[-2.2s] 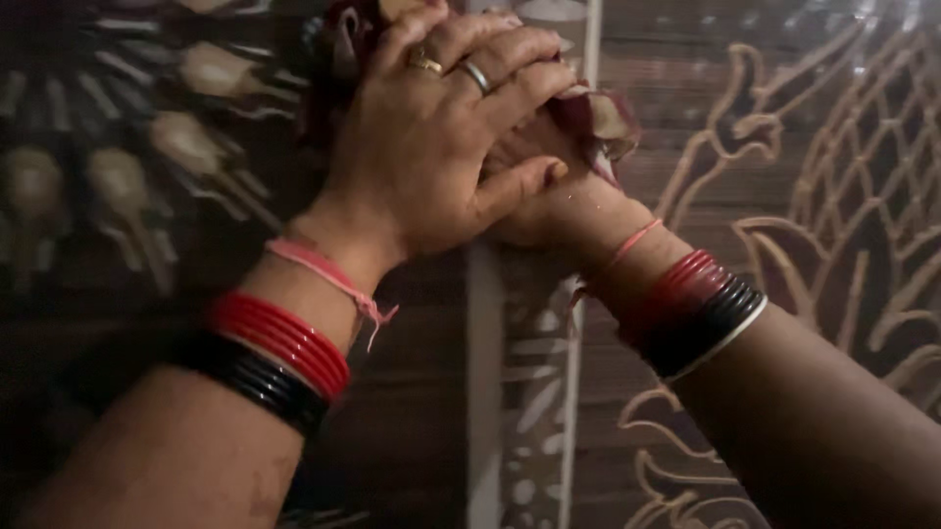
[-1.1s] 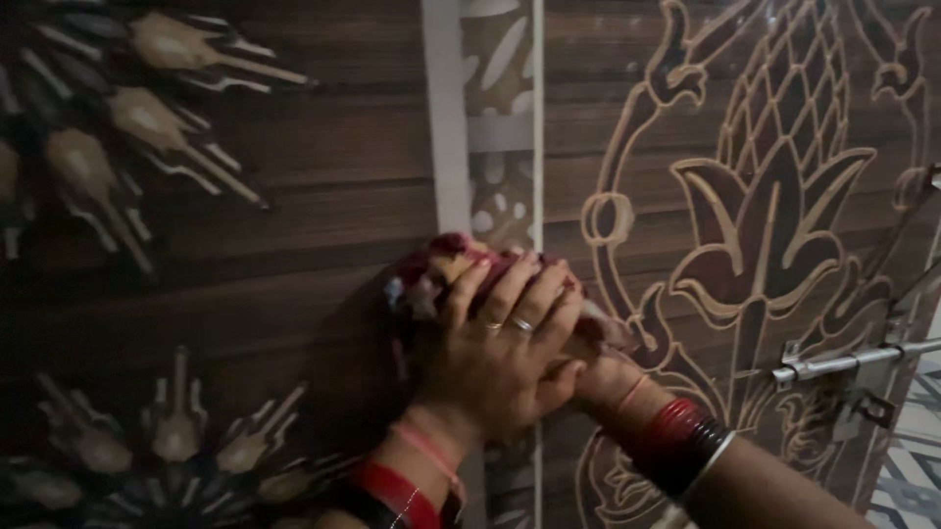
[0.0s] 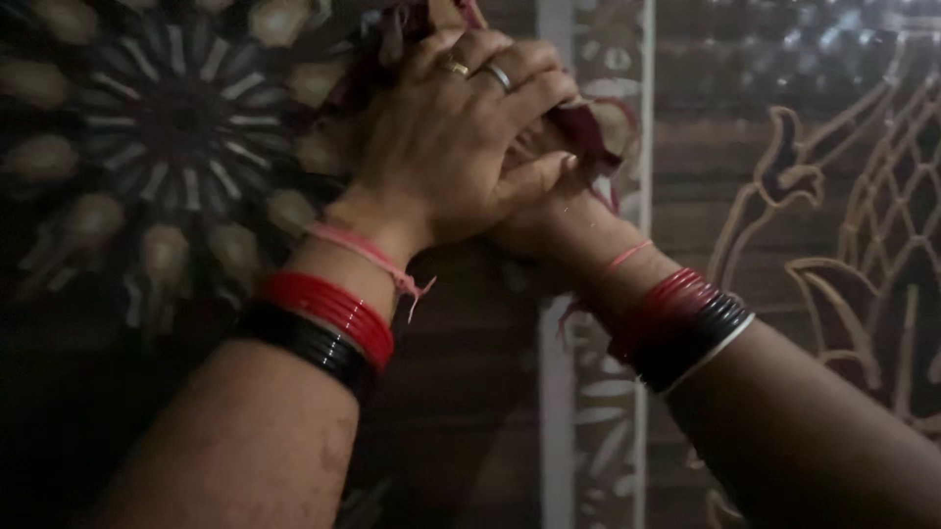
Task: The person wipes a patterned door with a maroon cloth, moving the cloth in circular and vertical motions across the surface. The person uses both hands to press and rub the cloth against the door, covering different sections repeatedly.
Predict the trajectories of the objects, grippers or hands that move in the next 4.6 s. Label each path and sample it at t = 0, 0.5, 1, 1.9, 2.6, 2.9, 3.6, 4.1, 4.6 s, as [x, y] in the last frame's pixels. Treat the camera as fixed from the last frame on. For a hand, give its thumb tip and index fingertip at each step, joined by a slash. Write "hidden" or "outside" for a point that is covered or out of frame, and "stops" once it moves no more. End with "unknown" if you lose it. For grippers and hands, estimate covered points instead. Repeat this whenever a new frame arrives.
maroon patterned cloth: [485, 96] [317, 175] [281, 217] outside outside outside [37, 423] outside outside
left hand: [566, 162]/[565, 83] [379, 245]/[367, 175] [350, 285]/[342, 204] outside outside outside outside outside outside
right hand: [466, 199]/[455, 141] [317, 230]/[294, 165] [274, 275]/[243, 194] [59, 37]/outside [19, 352]/[16, 283] outside/[6, 292] [39, 504]/[40, 418] outside outside

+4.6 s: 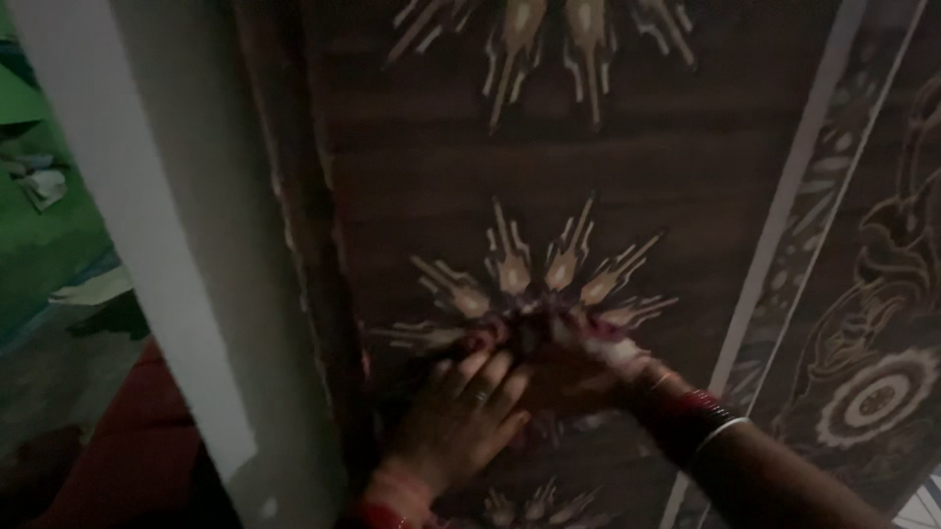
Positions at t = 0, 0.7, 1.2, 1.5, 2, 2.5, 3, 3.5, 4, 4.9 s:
maroon patterned cloth: [515, 345] [782, 36] [748, 187] [732, 238] [727, 267] [616, 381] [637, 366] [901, 196] [787, 321] [885, 291]
left hand: [524, 421]/[523, 372] [730, 106]/[767, 47] [706, 251]/[744, 202] [698, 297]/[730, 251] [666, 238]/[696, 187] [658, 232]/[673, 161] [650, 227]/[659, 165] [794, 186]/[802, 140] [778, 195]/[798, 134] [938, 223]/[929, 174]
right hand: [541, 392]/[528, 354] [704, 119]/[699, 67] [703, 247]/[690, 212] [694, 296]/[678, 260] [690, 330]/[672, 291] [604, 422]/[578, 399] [638, 400]/[599, 388] [842, 244]/[840, 207] [753, 356]/[769, 319] [863, 324]/[860, 289]

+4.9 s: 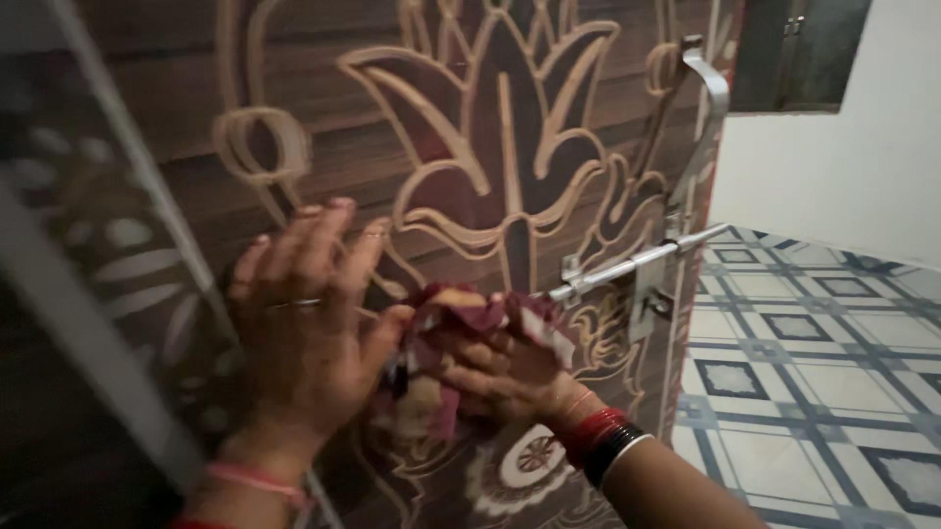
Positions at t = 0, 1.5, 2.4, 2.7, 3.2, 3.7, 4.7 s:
maroon patterned cloth: [470, 350] [644, 382] [564, 403] [507, 328] [562, 93] [672, 16] outside
left hand: [386, 300]/[354, 236] [456, 294]/[424, 221] [459, 288]/[426, 227] [474, 301]/[424, 222] [481, 310]/[435, 237] [249, 71]/outside outside
right hand: [456, 397]/[431, 359] [633, 411]/[633, 371] [540, 445]/[533, 398] [461, 380]/[445, 325] [495, 88]/outside [616, 39]/outside outside

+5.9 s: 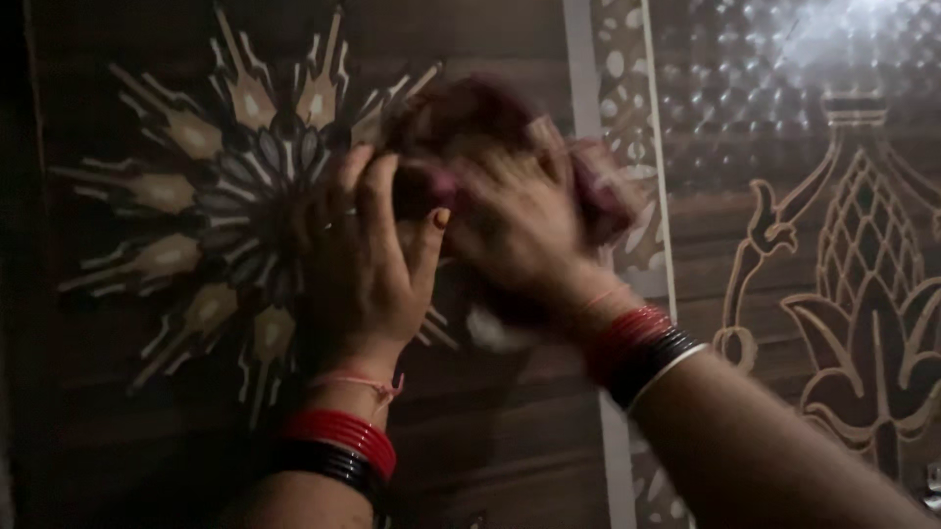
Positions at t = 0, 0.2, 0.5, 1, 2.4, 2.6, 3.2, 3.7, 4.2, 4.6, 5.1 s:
maroon patterned cloth: [500, 184] [644, 150] [854, 197] [784, 249] [906, 252] outside [761, 213] outside [893, 254] [771, 231] [818, 239]
left hand: [441, 211]/[387, 155] [445, 215]/[403, 173] [442, 217]/[405, 176] [456, 214]/[398, 172] [730, 215]/[694, 163] [734, 224]/[689, 168] [722, 219]/[695, 184] [733, 223]/[704, 181] [765, 224]/[715, 183] [839, 255]/[790, 177] [744, 262]/[763, 217]
right hand: [452, 220]/[452, 155] [592, 162]/[609, 107] [764, 172]/[809, 138] [726, 224]/[785, 193] [846, 257]/[896, 222] [898, 278]/outside [749, 237]/[755, 193] [909, 126]/outside [830, 253]/[850, 240] [795, 200]/[765, 187] [866, 167]/[876, 135]

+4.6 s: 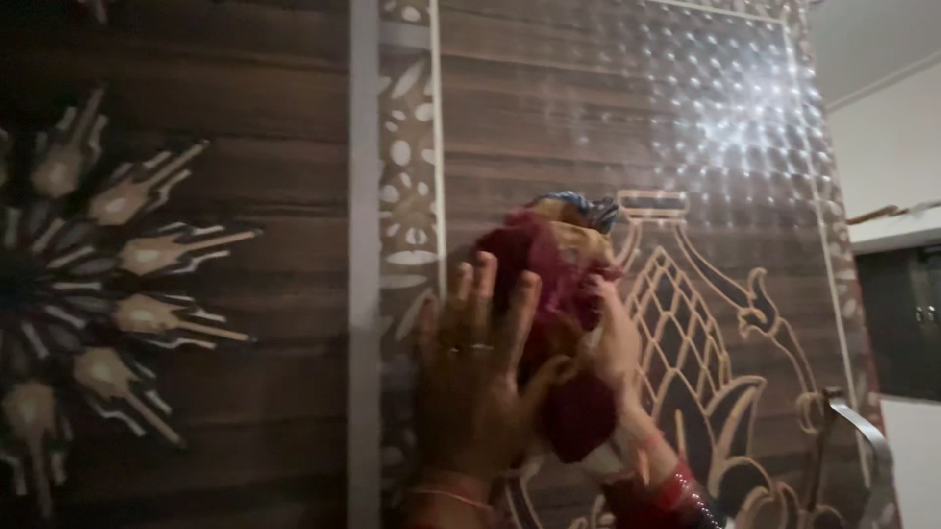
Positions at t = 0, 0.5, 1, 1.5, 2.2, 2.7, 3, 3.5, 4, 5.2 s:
maroon patterned cloth: [551, 316] [588, 327] [574, 319] [632, 251] [362, 160] [668, 88] [813, 177] [666, 143] [396, 101] [203, 48]
left hand: [563, 350]/[520, 269] [522, 346]/[542, 302] [546, 361]/[540, 296] [313, 196]/[261, 124] [317, 180]/[286, 126] [560, 134]/[517, 86] [572, 142]/[525, 102] [558, 148]/[512, 107] [105, 79]/[67, 55] outside
right hand: [600, 284]/[582, 269] [625, 260]/[639, 230] [547, 296]/[536, 245] [630, 213]/[640, 178] [347, 131]/[317, 81] [652, 71]/[656, 18] [806, 179]/[823, 140] [619, 135]/[656, 104] [329, 91]/[366, 37] [127, 32]/outside

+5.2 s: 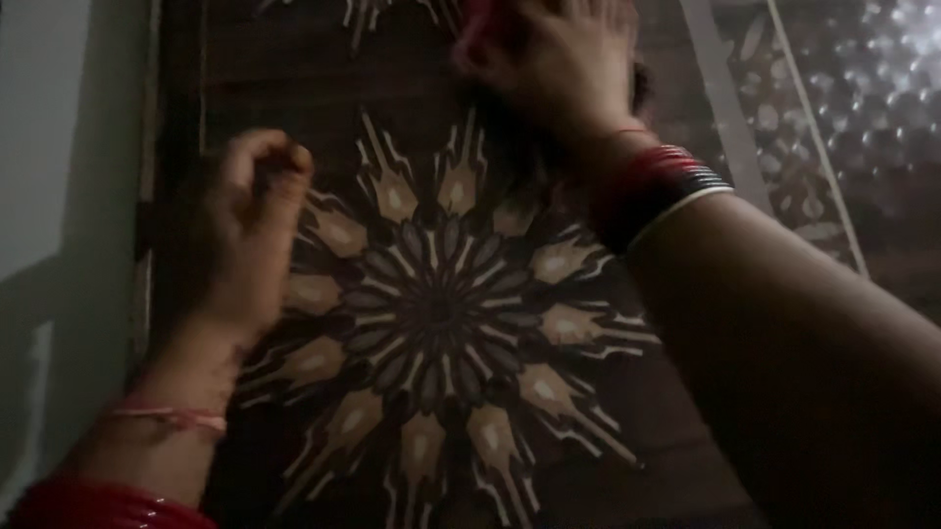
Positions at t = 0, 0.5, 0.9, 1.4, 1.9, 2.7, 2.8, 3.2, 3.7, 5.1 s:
maroon patterned cloth: [544, 59] [328, 432] [581, 238] outside [524, 402] [843, 303] [915, 305] outside outside outside
left hand: [299, 165]/[288, 138] [288, 91]/[298, 93] [536, 174]/[507, 168] [564, 203]/[534, 210] [554, 217]/[538, 187] [574, 335]/[521, 248] [576, 353]/[520, 265] [591, 389]/[528, 298] [495, 468]/[478, 380] [771, 431]/[726, 359]
right hand: [481, 56]/outside [245, 511]/[228, 460] [526, 226]/[516, 155] [921, 229]/[939, 164] [445, 469]/[454, 382] [811, 298]/[799, 222] [876, 280]/[868, 207] [870, 446]/[896, 368] outside outside

